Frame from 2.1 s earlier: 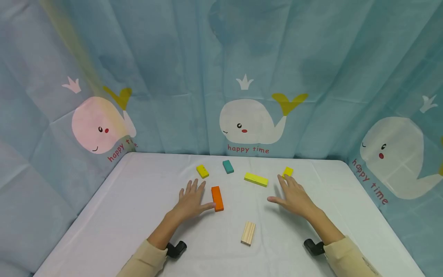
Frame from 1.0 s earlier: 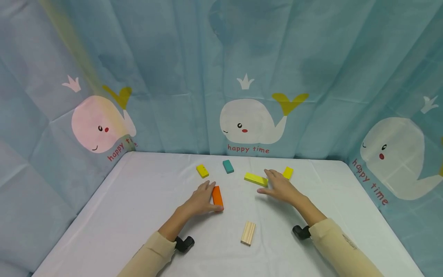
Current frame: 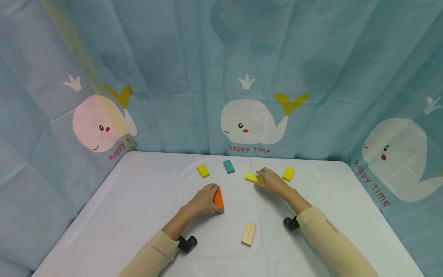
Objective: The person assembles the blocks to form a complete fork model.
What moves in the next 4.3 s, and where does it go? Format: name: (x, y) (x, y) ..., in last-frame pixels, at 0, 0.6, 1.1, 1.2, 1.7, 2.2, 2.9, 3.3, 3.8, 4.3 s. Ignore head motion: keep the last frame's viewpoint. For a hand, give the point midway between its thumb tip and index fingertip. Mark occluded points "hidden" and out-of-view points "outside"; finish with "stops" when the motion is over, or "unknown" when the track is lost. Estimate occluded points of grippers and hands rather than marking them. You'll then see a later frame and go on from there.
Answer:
long orange block: (218, 199) (218, 199) (218, 199) (218, 199) (218, 199) (222, 198) (234, 198) (241, 200) (246, 201) (246, 202)
left hand: (217, 200) (217, 201) (217, 201) (217, 201) (218, 201) (222, 200) (234, 201) (241, 203) (246, 204) (246, 205)

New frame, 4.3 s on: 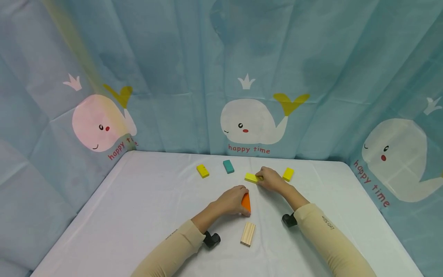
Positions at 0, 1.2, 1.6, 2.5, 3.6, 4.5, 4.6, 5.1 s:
long yellow block: (256, 179) (256, 180) (257, 179) (256, 180) (251, 180) (246, 184) stops
right hand: (253, 181) (253, 181) (253, 181) (254, 182) (248, 182) (243, 186) stops

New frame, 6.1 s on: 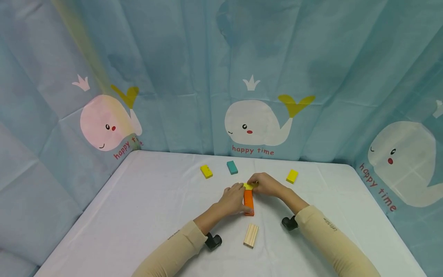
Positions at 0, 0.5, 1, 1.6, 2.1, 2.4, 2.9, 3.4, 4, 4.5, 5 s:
right hand: (246, 189) (248, 189) (248, 189) (248, 189) (250, 189) (253, 194) (255, 206) (249, 226) (248, 243) stops

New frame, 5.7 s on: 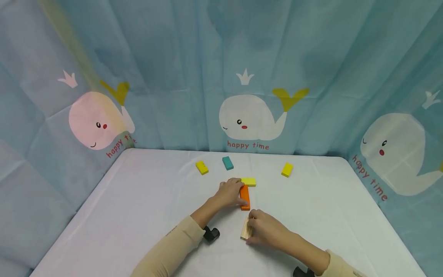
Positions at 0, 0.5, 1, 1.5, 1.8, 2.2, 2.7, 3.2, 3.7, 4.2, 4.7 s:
natural wood block: (247, 229) (246, 229) (247, 226) (247, 222) (246, 221) stops
right hand: (245, 239) (243, 237) (244, 234) (243, 231) (243, 228) stops

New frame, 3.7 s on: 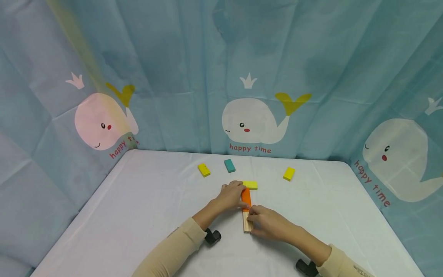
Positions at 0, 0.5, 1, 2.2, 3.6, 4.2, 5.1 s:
right hand: (245, 230) (246, 230) (246, 229) (257, 202) (281, 172) (283, 174) (283, 175)

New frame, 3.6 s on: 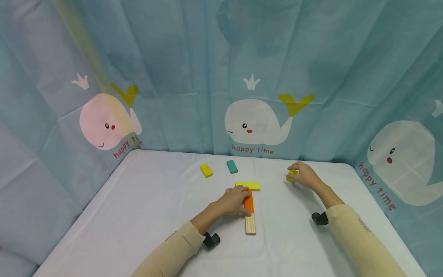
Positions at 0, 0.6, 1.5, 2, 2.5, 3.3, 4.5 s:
short yellow block: (292, 175) (292, 176) (291, 176) (291, 176) (291, 175) (291, 175) (283, 171)

